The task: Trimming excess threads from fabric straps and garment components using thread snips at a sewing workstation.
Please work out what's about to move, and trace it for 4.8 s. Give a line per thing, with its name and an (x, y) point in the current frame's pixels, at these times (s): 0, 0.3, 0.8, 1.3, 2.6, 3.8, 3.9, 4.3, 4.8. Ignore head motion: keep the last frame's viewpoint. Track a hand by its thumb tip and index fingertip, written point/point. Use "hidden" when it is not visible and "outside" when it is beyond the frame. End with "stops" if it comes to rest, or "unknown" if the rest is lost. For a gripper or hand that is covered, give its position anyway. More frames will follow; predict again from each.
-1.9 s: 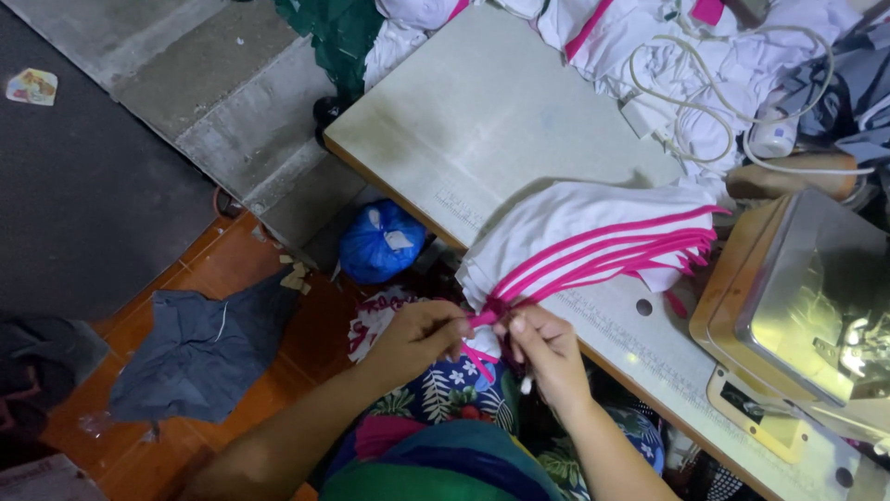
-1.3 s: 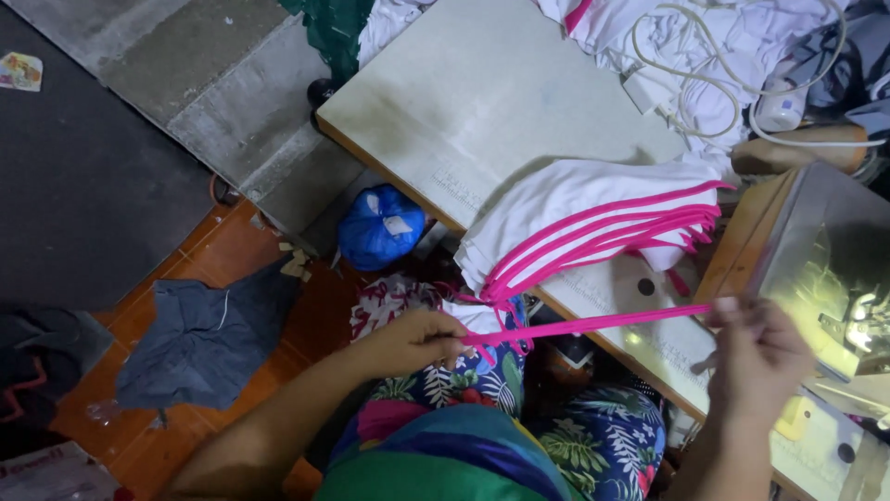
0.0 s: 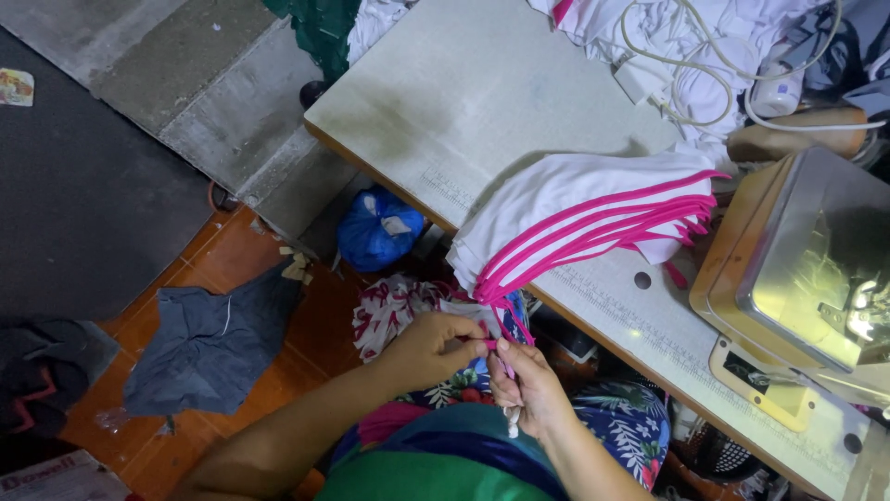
pink thread snips: (505, 358) (512, 353) (663, 232) (877, 60) (494, 301) (515, 344) (480, 329) (498, 317) (495, 318)
white fabric piece with pink trim: hidden hidden (538, 322) (602, 142) (576, 198) hidden hidden hidden hidden
left hand: (485, 346)/(479, 362) (490, 341)/(480, 358) (448, 365)/(466, 321) (396, 242)/(400, 240) (452, 304)/(454, 323) (444, 313)/(441, 333) (445, 312)/(446, 329) (451, 320)/(445, 314) (323, 253)/(328, 250)
right hand: (501, 343)/(504, 375) (508, 338)/(505, 371) (657, 339)/(678, 299) (829, 61)/(837, 64) (495, 291)/(484, 319) (511, 339)/(493, 338) (474, 318)/(459, 340) (476, 316)/(483, 332) outside

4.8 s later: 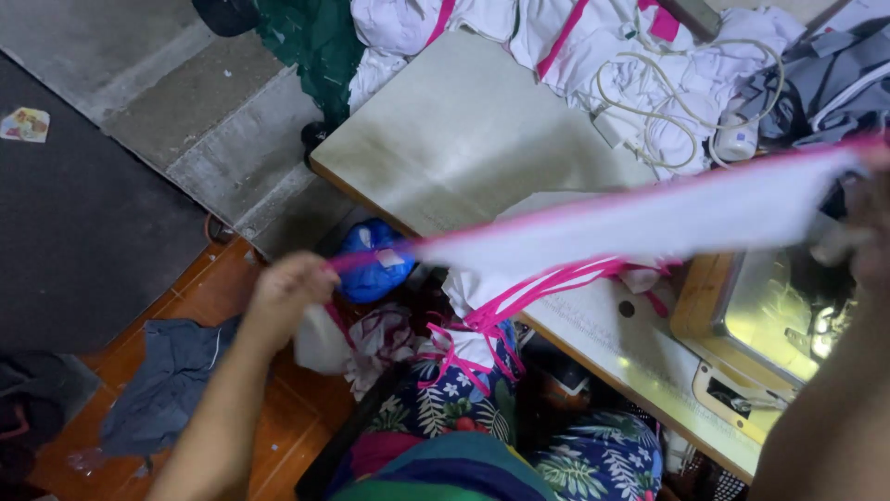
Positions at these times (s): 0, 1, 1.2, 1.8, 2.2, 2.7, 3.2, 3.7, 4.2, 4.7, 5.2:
pink thread snips: (494, 345) (488, 347) (501, 360) (804, 174) (483, 352) (493, 347) (638, 239) (808, 114) (484, 338) (495, 331) (658, 329)
pink binding strip: hidden hidden hidden hidden hidden hidden hidden hidden hidden (464, 333) (544, 345)
white fabric piece with pink trim: (647, 220) (565, 233) (565, 233) hidden hidden hidden hidden hidden hidden hidden hidden
white fabric piece with pink trim: hidden hidden hidden (582, 191) (556, 231) (553, 230) (553, 230) (553, 230) hidden hidden hidden
white fabric piece with pink trim: hidden hidden hidden hidden hidden hidden (639, 179) (586, 181) (564, 229) stops
left hand: (328, 282)/(333, 279) (440, 354)/(452, 355) (461, 365)/(454, 376) (425, 320)/(436, 321) (442, 343)/(445, 360) (460, 363)/(475, 355) (326, 256)/(335, 259) (333, 263)/(343, 262) (430, 318)/(440, 332) (444, 343)/(447, 356) (456, 372)/(451, 388)
right hand: (862, 259)/outside (484, 341)/(484, 372) (501, 358)/(490, 343) (793, 178)/(769, 164) (475, 342)/(465, 359) (472, 346)/(465, 348) (887, 188)/(889, 192) (768, 126)/(774, 139) (489, 327)/(469, 347) (487, 332)/(479, 338) (624, 323)/(630, 320)

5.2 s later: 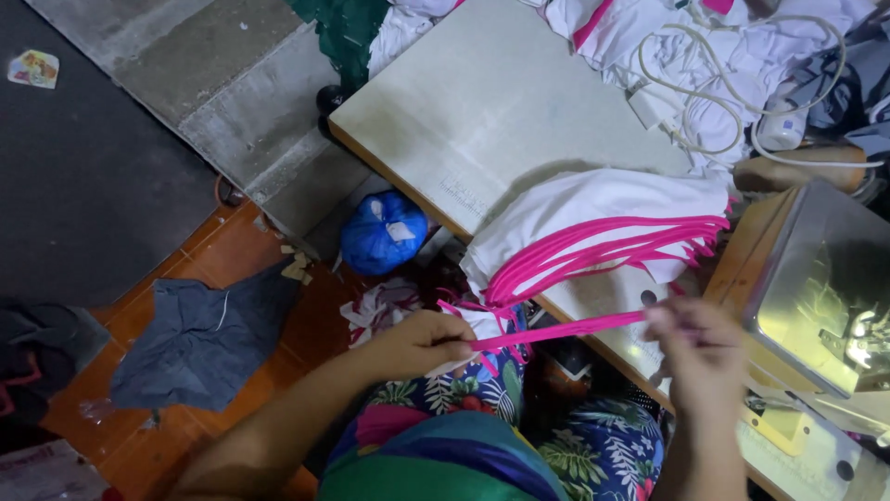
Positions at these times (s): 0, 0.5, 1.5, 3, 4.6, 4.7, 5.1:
pink thread snips: (684, 320) (509, 377) hidden hidden hidden hidden hidden
pink binding strip: (563, 330) (502, 332) hidden hidden hidden hidden hidden
white fabric piece with pink trim: hidden hidden hidden hidden (628, 183) (620, 165) (585, 209)
left hand: (472, 351)/(465, 367) (489, 339)/(493, 350) (349, 260)/(357, 265) (350, 260)/(363, 259) (359, 259)/(365, 268) (364, 240)/(372, 246) (462, 310)/(462, 323)
right hand: (649, 312)/(655, 310) (507, 360)/(486, 380) (888, 141)/(884, 183) outside unknown

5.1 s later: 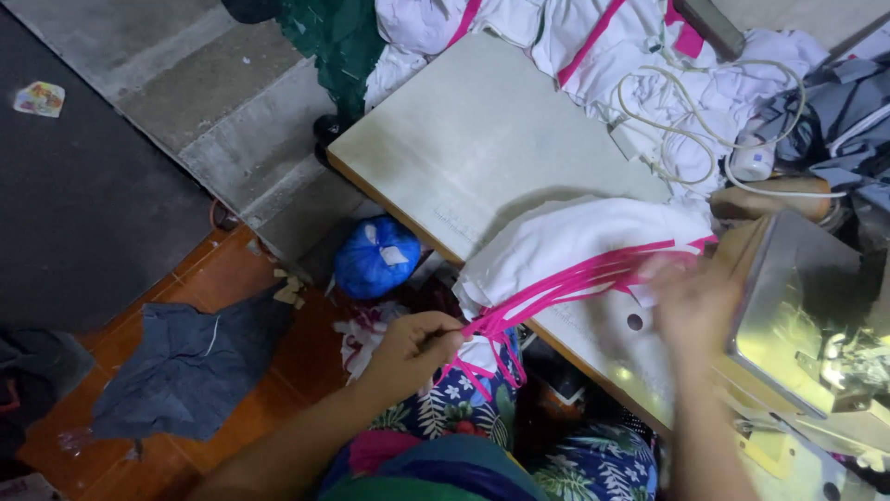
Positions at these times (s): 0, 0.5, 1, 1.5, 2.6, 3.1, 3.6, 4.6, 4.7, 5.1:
pink thread snips: hidden (489, 351) (510, 347) hidden (496, 347) (515, 356) (507, 345) (491, 326) (508, 330) (781, 317)
pink binding strip: hidden hidden hidden hidden hidden hidden hidden (468, 323) (481, 331) (591, 339)
white fabric piece with pink trim: hidden hidden hidden (619, 214) (583, 239) (583, 235) hidden hidden hidden hidden
white fabric piece with pink trim: hidden hidden hidden hidden hidden hidden (655, 202) (582, 235) stops
left hand: (463, 336)/(463, 350) (454, 341)/(459, 352) (484, 353)/(483, 367) (341, 267)/(350, 257) (455, 348)/(465, 355) (467, 360)/(465, 373) (343, 266)/(356, 264) (458, 333)/(460, 349) (471, 338)/(467, 359) (457, 368)/(457, 381)
right hand: (644, 271)/(671, 276) (483, 342)/(471, 361) (477, 354)/(491, 353) (883, 214)/(871, 189) (493, 339)/(479, 359) (512, 352)/(508, 337) outside/(875, 166) (497, 324)/(489, 351) (499, 339)/(492, 330) (738, 310)/(741, 316)

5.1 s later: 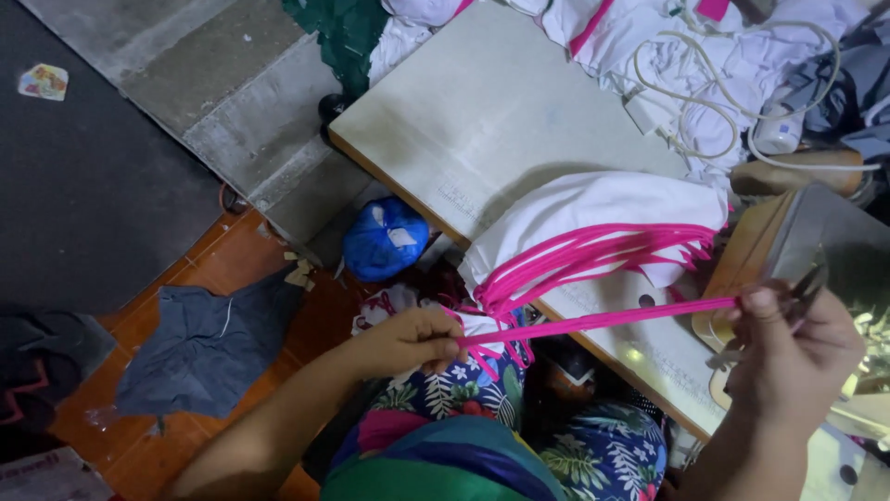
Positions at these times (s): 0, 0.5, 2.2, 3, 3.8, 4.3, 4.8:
pink thread snips: (801, 296) (533, 357) hidden (810, 191) (534, 332) (521, 323) (509, 315)
pink binding strip: (598, 320) (499, 333) hidden hidden hidden hidden hidden
white fabric piece with pink trim: hidden hidden (621, 308) (595, 215) (593, 216) (593, 216) hidden
white fabric piece with pink trim: hidden hidden hidden hidden hidden (633, 162) (589, 214)
left hand: (460, 351)/(460, 364) (483, 337)/(485, 351) (372, 309)/(389, 303) (456, 313)/(462, 317) (482, 353)/(489, 343) (349, 237)/(363, 239) (459, 320)/(470, 334)
right hand: (754, 289)/(757, 295) (551, 352)/(538, 355) (831, 325)/(850, 295) (777, 186)/(779, 191) (500, 327)/(514, 319) outside (594, 295)/(594, 312)

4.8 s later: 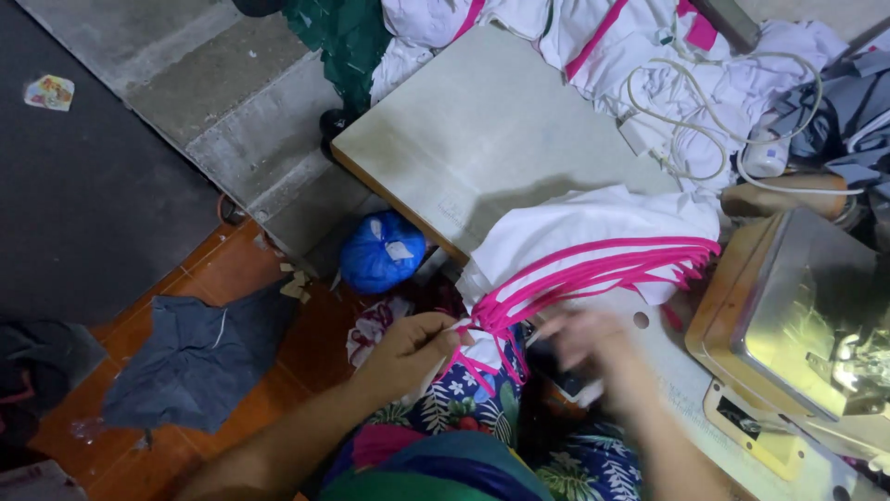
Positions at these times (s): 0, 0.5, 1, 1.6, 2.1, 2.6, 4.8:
white fabric piece with pink trim: hidden hidden (624, 290) (583, 235) (583, 233) (580, 222) hidden
left hand: (459, 336)/(470, 349) (455, 345)/(469, 341) (387, 322)/(392, 332) (455, 343)/(464, 347) (455, 340)/(456, 355) (369, 318)/(379, 326) (327, 239)/(339, 243)
right hand: (592, 312)/(592, 329) (497, 318)/(501, 357) (824, 258)/(844, 275) (696, 255)/(684, 288) (496, 330)/(490, 366) (845, 275)/(857, 239) outside

